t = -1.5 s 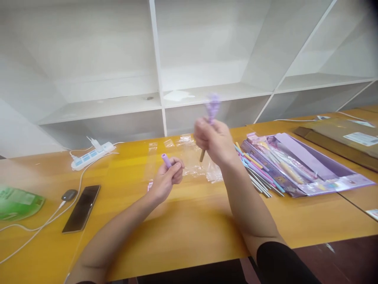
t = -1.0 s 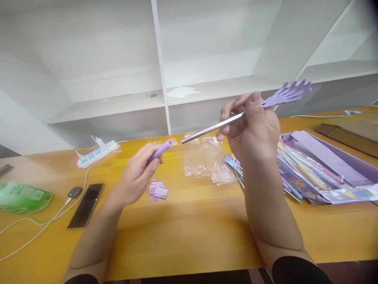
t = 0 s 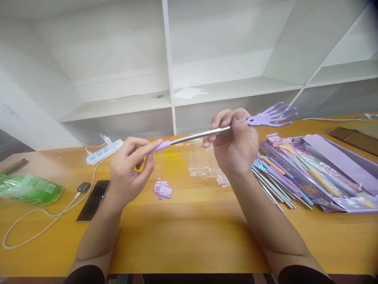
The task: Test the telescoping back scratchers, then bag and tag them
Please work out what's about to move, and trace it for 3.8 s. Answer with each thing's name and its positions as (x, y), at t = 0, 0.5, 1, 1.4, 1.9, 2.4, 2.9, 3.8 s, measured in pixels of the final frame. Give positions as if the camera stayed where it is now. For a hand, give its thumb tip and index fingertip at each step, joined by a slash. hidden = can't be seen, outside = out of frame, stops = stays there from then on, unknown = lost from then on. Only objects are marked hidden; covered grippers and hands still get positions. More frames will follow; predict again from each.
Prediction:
telescoping back scratcher with purple claw: (230, 127) (234, 127) (230, 128) (203, 124) (203, 134) (197, 140) (197, 142) (183, 147)
purple handle grip: (157, 148) (159, 150) (163, 151) (149, 144) (157, 150) (165, 154) (166, 156) (156, 151)
left hand: (149, 154)/(164, 142) (148, 155)/(165, 144) (152, 156)/(170, 146) (141, 151)/(154, 139) (149, 157)/(163, 146) (156, 160)/(170, 152) (158, 162)/(174, 152) (159, 154)/(160, 149)
right hand: (240, 108)/(225, 126) (242, 110)/(224, 131) (234, 113)/(214, 130) (232, 114)/(238, 91) (226, 114)/(214, 125) (208, 126)/(203, 133) (203, 129)/(200, 135) (190, 151)/(186, 150)

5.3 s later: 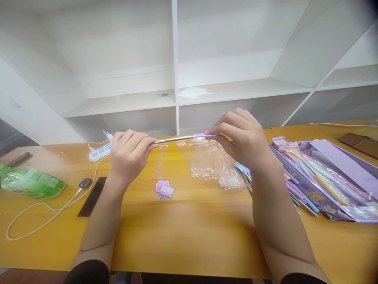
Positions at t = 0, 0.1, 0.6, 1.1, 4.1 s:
telescoping back scratcher with purple claw: (184, 137) (185, 137) (192, 126) (197, 119) (207, 131)
left hand: (157, 142)/(153, 144) (154, 141)/(151, 143) (138, 134)/(138, 134) (121, 130)/(119, 130) (126, 144)/(137, 143)
right hand: (210, 132)/(210, 138) (214, 131)/(213, 137) (238, 121)/(233, 124) (262, 113)/(265, 115) unknown

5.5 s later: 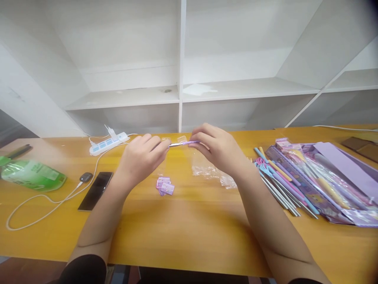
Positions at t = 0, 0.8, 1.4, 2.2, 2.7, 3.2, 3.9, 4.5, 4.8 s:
telescoping back scratcher with purple claw: (184, 144) (177, 150) (180, 139) (216, 121) (227, 120) (237, 123) (214, 125) (202, 134) (202, 136)
purple handle grip: hidden (146, 153) hidden hidden hidden (112, 132) (119, 134) (151, 143) (157, 145)
left hand: (165, 147)/(166, 147) (161, 153)/(162, 160) (144, 145)/(144, 151) (113, 139)/(106, 142) (116, 136)/(110, 140) (106, 125)/(100, 135) (116, 129)/(108, 139) (145, 139)/(139, 149) (151, 142)/(146, 152)
right hand: (189, 145)/(191, 145) (188, 145)/(187, 153) (202, 135)/(205, 143) (298, 99)/(305, 112) unknown

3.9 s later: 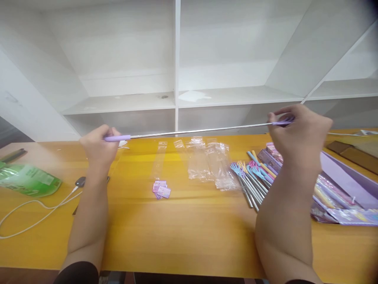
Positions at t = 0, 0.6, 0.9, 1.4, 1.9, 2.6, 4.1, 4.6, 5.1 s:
telescoping back scratcher with purple claw: (207, 130) (196, 138) (196, 140) (187, 148) (184, 150) (176, 147) (219, 123) (228, 121) (224, 123)
purple handle grip: (117, 138) (147, 147) (153, 149) (167, 154) (163, 153) hidden (103, 131) (105, 130) (109, 131)
left hand: (114, 133)/(106, 143) (141, 143)/(136, 153) (147, 146)/(142, 156) (163, 156)/(160, 164) (166, 152)/(157, 156) (163, 149)/(161, 149) (112, 133)/(106, 127) (107, 131)/(104, 130) (113, 137)/(108, 131)
right hand: (267, 119)/(271, 115) (223, 124)/(225, 127) (221, 126)/(224, 130) (193, 141)/(195, 145) (189, 147)/(194, 147) (186, 147)/(184, 149) (308, 121)/(314, 115) unknown

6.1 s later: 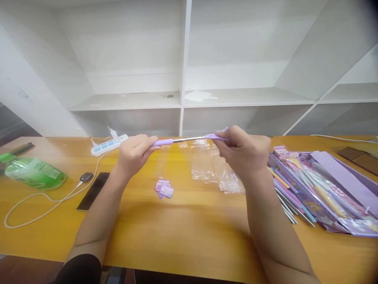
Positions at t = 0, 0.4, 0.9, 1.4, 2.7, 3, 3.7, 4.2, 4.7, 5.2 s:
telescoping back scratcher with purple claw: (198, 138) (200, 143) (199, 135) (197, 131) (192, 142) (193, 144) (188, 143) (187, 145) (191, 147) (182, 150)
purple handle grip: (162, 143) (171, 149) (180, 156) hidden hidden hidden hidden hidden (236, 154) (213, 153)
clear plastic sleeve bag: (164, 160) (164, 159) (163, 158) (163, 157) (139, 126) (117, 140) (148, 139) (157, 141) (161, 142) (163, 142)
left hand: (160, 146)/(158, 143) (169, 152)/(168, 148) (182, 161)/(176, 164) (166, 167)/(159, 151) (171, 145)/(158, 146) (164, 142)/(153, 149) (159, 138)/(157, 134) (165, 142)/(165, 139) (177, 148)/(174, 141) (180, 150)/(176, 146)
right hand: (213, 136)/(222, 143) (204, 141)/(209, 150) (196, 145)/(187, 141) (206, 145)/(192, 144) (193, 149)/(185, 124) (196, 146)/(185, 150) (190, 141)/(192, 149) (189, 143)/(195, 147) (187, 145)/(199, 130) (181, 150)/(192, 133)

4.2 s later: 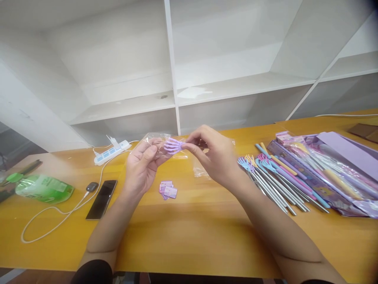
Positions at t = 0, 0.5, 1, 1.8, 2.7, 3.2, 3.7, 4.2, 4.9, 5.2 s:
telescoping back scratcher with purple claw: (180, 146) (184, 148) (176, 151) (151, 144) (132, 138) (138, 131) (130, 132) (136, 130) (142, 132) (146, 135)
purple handle grip: hidden (229, 150) (207, 150) (182, 151) (156, 147) (162, 151) (157, 147) (158, 146) (166, 149) (169, 152)
clear plastic sleeve bag: (152, 145) (155, 145) (158, 145) (142, 142) (136, 139) (146, 138) (138, 136) (143, 135) (145, 133) (151, 139)
left hand: (157, 146)/(159, 142) (170, 150)/(168, 144) (175, 152)/(171, 147) (174, 151)/(171, 146) (174, 153)/(168, 147) (180, 161)/(179, 157) (168, 149)/(170, 152) (169, 150)/(172, 151) (182, 163)/(181, 163) (175, 158)/(180, 154)
right hand: (182, 144)/(189, 146) (181, 146)/(190, 130) (175, 151)/(184, 133) (181, 152)/(183, 146) (179, 153)/(176, 160) (175, 156)/(175, 158) (177, 153)/(176, 142) (184, 164)/(183, 166) (178, 159)/(178, 156) (183, 161)/(186, 160)

